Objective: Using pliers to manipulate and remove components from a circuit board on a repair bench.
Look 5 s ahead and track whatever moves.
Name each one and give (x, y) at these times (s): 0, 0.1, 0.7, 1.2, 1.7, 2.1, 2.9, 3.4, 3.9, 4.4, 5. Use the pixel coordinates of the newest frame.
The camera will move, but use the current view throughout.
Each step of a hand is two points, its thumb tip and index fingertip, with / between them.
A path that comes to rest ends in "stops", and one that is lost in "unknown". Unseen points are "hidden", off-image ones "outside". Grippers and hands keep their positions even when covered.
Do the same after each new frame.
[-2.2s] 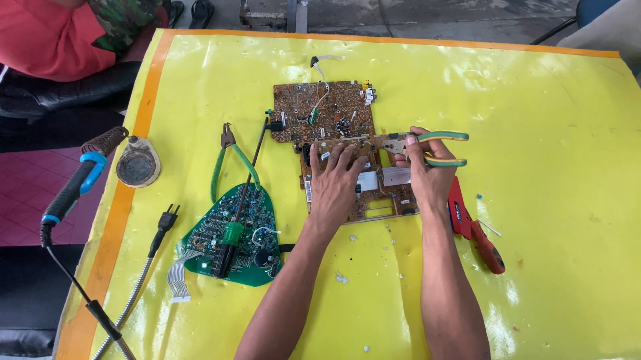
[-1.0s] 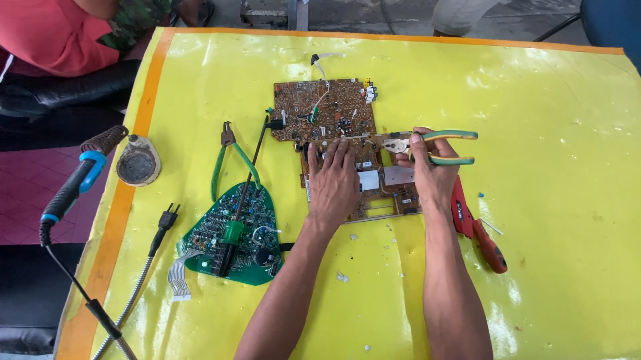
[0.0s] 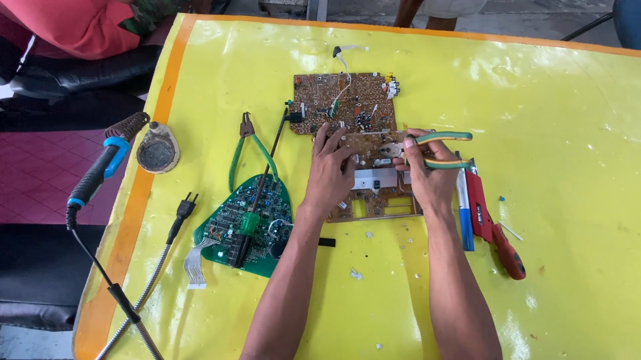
green and yellow handled pliers: (425, 150) (425, 150) (428, 151) (427, 150) (420, 153) (410, 156) (403, 156) (402, 156) (414, 152) (418, 151) (412, 152)
left hand: (352, 159)/(359, 153) (345, 159)/(359, 152) (343, 155)/(350, 143) (341, 154)/(349, 143) (344, 154)/(348, 140) (345, 153)/(345, 146) (345, 155)/(344, 148) (349, 158)/(344, 149) (350, 161)/(344, 149) (348, 159)/(344, 148) (361, 164)/(359, 147)
right hand: (407, 142)/(407, 129) (409, 142)/(410, 128) (410, 143)/(410, 129) (411, 143)/(409, 131) (400, 146)/(401, 133) (387, 149)/(386, 135) (380, 152)/(380, 136) (379, 152)/(379, 138) (397, 146)/(393, 136) (402, 142)/(398, 135) (389, 147)/(387, 134)

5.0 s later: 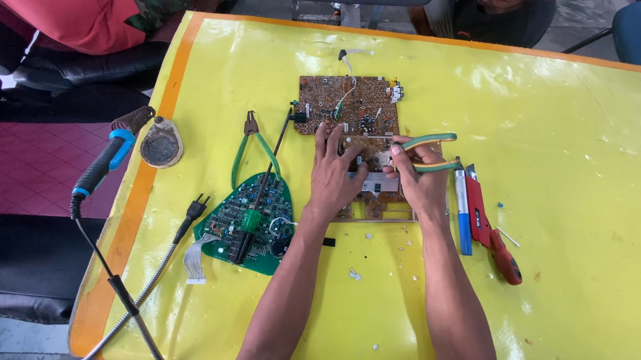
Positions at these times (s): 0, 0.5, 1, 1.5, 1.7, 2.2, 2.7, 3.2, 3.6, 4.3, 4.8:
green and yellow handled pliers: (415, 155) (416, 157) (420, 153) (422, 155) (423, 155) (432, 152) (427, 155) (413, 156) stops
brown circuit board with silver heat sinks: (379, 180) (378, 180) (377, 180) (377, 180) (377, 179) (377, 179) (377, 180) (376, 180) (379, 181) (378, 177) (369, 170)
left hand: (363, 166)/(363, 149) (365, 168)/(375, 159) (364, 167)/(375, 159) (365, 167)/(380, 161) (366, 166)/(380, 162) (365, 166)/(377, 161) (364, 167)/(376, 154) (366, 162)/(361, 147) (353, 163)/(360, 158) (348, 153)/(328, 134) (327, 147)/(311, 131)
right hand: (393, 149)/(391, 136) (395, 152)/(397, 136) (402, 148)/(405, 136) (403, 146)/(408, 133) (404, 149)/(408, 137) (411, 146)/(411, 135) (405, 146)/(408, 132) (394, 148)/(396, 134) (402, 147)/(403, 133) (400, 147)/(402, 133) (395, 149)/(397, 133)

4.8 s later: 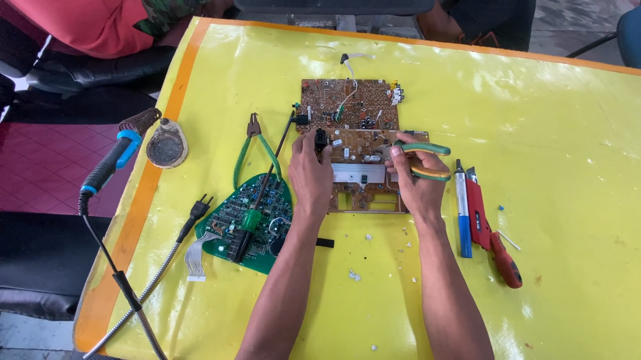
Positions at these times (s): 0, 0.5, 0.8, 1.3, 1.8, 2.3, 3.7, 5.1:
green and yellow handled pliers: (414, 159) (415, 157) (412, 157) (426, 155) (448, 159) (451, 161) (465, 158) (458, 157)
left hand: (327, 149)/(312, 133) (325, 154)/(314, 132) (333, 154)/(314, 132) (330, 156)/(315, 133) (329, 154)/(314, 132) (331, 154)/(323, 124) (354, 153)/(335, 135) (352, 153)/(348, 148)
right hand: (393, 151)/(396, 135) (397, 149)/(399, 135) (392, 149)/(394, 135) (413, 147)/(419, 132) (434, 146)/(437, 134) (440, 147)/(445, 135) (452, 146)/(453, 140) (441, 147)/(445, 136)

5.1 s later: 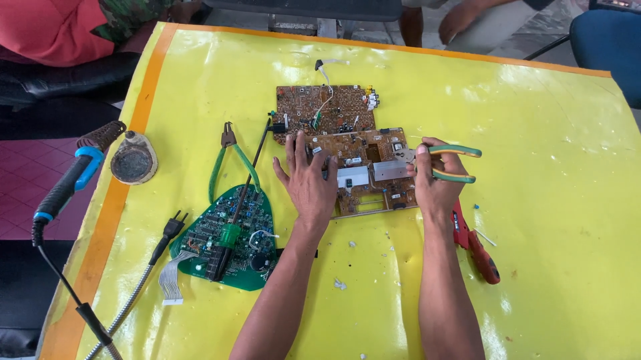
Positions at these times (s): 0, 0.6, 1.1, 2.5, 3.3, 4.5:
green and yellow handled pliers: (437, 160) (416, 162) (423, 162) stops
left hand: (333, 160)/(329, 155) (347, 161)/(343, 159) (358, 169)/(347, 159) (324, 166)/(335, 153) (325, 150)/(329, 151) (326, 150)/(321, 146)
right hand: (420, 151)/(423, 140) (403, 153)/(407, 141) (410, 152)/(415, 139) stops

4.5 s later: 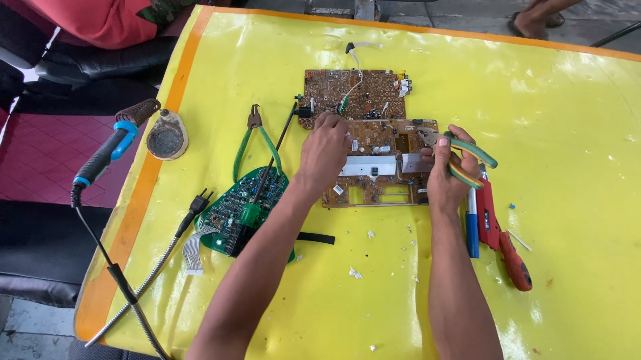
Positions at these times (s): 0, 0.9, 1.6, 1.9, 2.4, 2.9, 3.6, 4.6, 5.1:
green and yellow handled pliers: (455, 152) (455, 153) (448, 156) (448, 153) (448, 151) (448, 154) (453, 150) (440, 158) (442, 160)
left hand: (350, 138)/(346, 133) (358, 145)/(357, 139) (358, 152)/(358, 142) (361, 145)/(362, 139) (360, 145)/(361, 135) (360, 144)/(363, 138) (360, 143)/(360, 137) (391, 161)/(380, 147) (376, 148)/(375, 147)
right hand: (442, 140)/(446, 128) (443, 142)/(449, 129) (434, 144)/(444, 131) (433, 142)/(444, 127) (434, 142)/(440, 127) (435, 144)/(440, 130) (438, 140)/(443, 126) (427, 146)/(427, 137) (425, 147)/(425, 138)

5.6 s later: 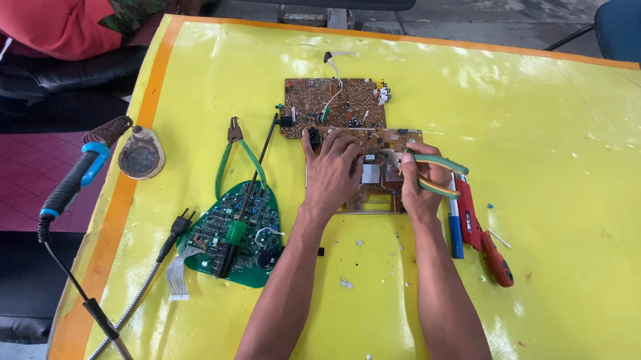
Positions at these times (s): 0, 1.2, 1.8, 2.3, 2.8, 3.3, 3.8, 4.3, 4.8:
green and yellow handled pliers: (422, 166) (421, 165) (424, 163) (406, 161) (389, 162) (402, 164) (398, 167) (389, 166) (389, 166)
left hand: (361, 158)/(360, 155) (369, 165)/(358, 162) (374, 174)/(357, 149) (376, 176)/(348, 146) (367, 175)/(340, 143) (371, 182)/(342, 143) (367, 183)/(334, 151) stops
right hand: (407, 155)/(408, 146) (405, 156)/(405, 147) (411, 152)/(410, 143) (388, 153)/(390, 139) (369, 156)/(372, 140) (388, 154)/(389, 141) (381, 159)/(383, 145) (371, 157)/(373, 142) (372, 156)/(375, 140)

